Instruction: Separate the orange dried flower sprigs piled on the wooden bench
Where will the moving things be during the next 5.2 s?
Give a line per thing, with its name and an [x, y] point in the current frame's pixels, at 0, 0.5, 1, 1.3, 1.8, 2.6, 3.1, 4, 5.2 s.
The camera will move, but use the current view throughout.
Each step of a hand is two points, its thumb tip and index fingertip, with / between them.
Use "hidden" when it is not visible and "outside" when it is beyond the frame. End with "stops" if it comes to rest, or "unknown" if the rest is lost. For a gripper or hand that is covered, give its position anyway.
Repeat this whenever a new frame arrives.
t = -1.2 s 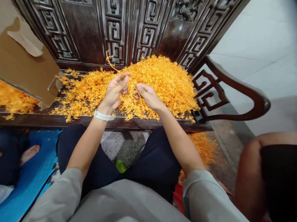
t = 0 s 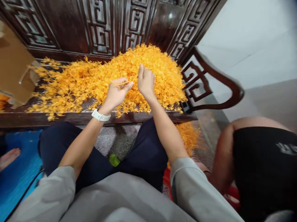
orange flower sprig: [123, 89] [118, 97] [115, 89] [111, 90] [115, 87] [125, 92] [111, 85] [107, 92] [103, 95]
left hand: [138, 82]/[130, 90] [119, 70]/[116, 81] [108, 61]/[113, 71] [93, 55]/[101, 72] [97, 57]/[104, 76] [133, 90]/[130, 91] [104, 72]/[107, 74] [102, 78]/[103, 78] [95, 74]/[94, 79]
right hand: [143, 60]/[138, 73] [136, 84]/[139, 86] [120, 86]/[124, 93] [115, 94]/[124, 95] [121, 81]/[125, 81] [126, 87]/[127, 86] [124, 77]/[127, 81] [147, 53]/[145, 53] [108, 98]/[116, 102]

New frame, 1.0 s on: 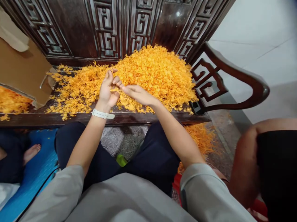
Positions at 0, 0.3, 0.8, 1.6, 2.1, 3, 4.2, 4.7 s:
orange flower sprig: [119, 91] [115, 92] [119, 89] [129, 94] [115, 87] [111, 94] [108, 97] [83, 95]
left hand: [112, 65]/[117, 74] [98, 60]/[106, 76] [102, 62]/[108, 79] [136, 92]/[133, 92] [108, 75]/[111, 77] [107, 81]/[108, 81] [101, 77]/[100, 82] [83, 81]/[79, 84]
right hand: [123, 88]/[128, 95] [119, 95]/[128, 96] [125, 83]/[129, 83] [130, 88]/[131, 88] [128, 78]/[131, 82] [150, 54]/[148, 55] [112, 99]/[120, 103] [112, 98]/[120, 107]

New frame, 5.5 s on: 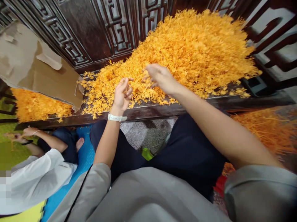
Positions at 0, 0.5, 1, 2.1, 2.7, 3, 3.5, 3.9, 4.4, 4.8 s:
orange flower sprig: [134, 91] [129, 97] [128, 90] [138, 82] [143, 82] [145, 77] [157, 98] [138, 82] [133, 87] [112, 90]
left hand: [127, 77]/[128, 80] [127, 73]/[129, 83] [123, 75]/[125, 82] [136, 76]/[133, 75] [147, 82]/[139, 94] [150, 77]/[140, 90] [156, 77]/[155, 91] [133, 72]/[133, 82] [132, 73]/[133, 82] [112, 82]/[111, 83]
right hand: [150, 62]/[148, 72] [133, 101]/[139, 104] unknown

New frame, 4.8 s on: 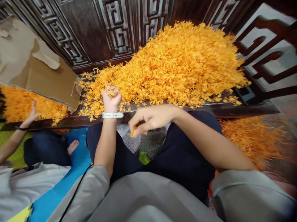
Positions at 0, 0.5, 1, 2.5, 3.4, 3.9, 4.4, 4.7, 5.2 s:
orange flower sprig: [112, 92] [125, 90] [108, 92] hidden hidden hidden hidden hidden hidden
orange flower sprig: hidden hidden hidden hidden hidden [103, 86] [104, 83] [104, 81] [135, 95]
left hand: [112, 84]/[112, 86] [121, 79]/[123, 82] [101, 83]/[105, 86] [89, 78]/[103, 78] [106, 94]/[105, 91] [111, 88]/[107, 88] unknown
right hand: [133, 135]/[139, 132] [132, 87]/[138, 93] [130, 101]/[130, 103] unknown

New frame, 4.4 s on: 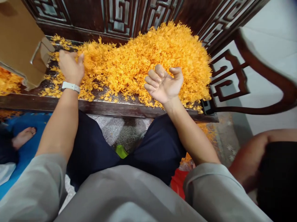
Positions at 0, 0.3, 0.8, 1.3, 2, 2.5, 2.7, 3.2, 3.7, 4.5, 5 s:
orange flower sprig: [87, 59] [89, 57] [128, 85] [138, 87] [172, 82] [129, 80] [111, 77] [126, 78] [103, 77] [100, 78] [117, 72]
right hand: [175, 59]/[165, 76] [175, 59]/[164, 75] [134, 72]/[132, 85] [134, 76]/[140, 83] [182, 57]/[178, 69] [135, 86]/[136, 87] [126, 111]/[126, 110] [139, 70]/[138, 74] [125, 124]/[131, 129] [122, 140]/[134, 133] [159, 57]/[147, 66]

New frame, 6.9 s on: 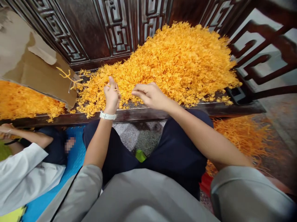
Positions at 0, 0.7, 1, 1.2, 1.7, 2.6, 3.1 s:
orange flower sprig: [100, 88] [104, 89] [103, 91] [109, 90] [132, 106] [176, 86] hidden
left hand: [110, 74]/[114, 89] [109, 75]/[115, 88] [108, 78]/[111, 90] [118, 78]/[117, 92] [147, 95]/[136, 107] [137, 87]/[140, 90] [166, 121]/[173, 117]
right hand: [131, 94]/[137, 99] [132, 101]/[131, 101] [146, 104]/[144, 110] [153, 76]/[152, 63] [144, 87]/[146, 90] [206, 84]/[201, 81] [256, 45]/[209, 60]

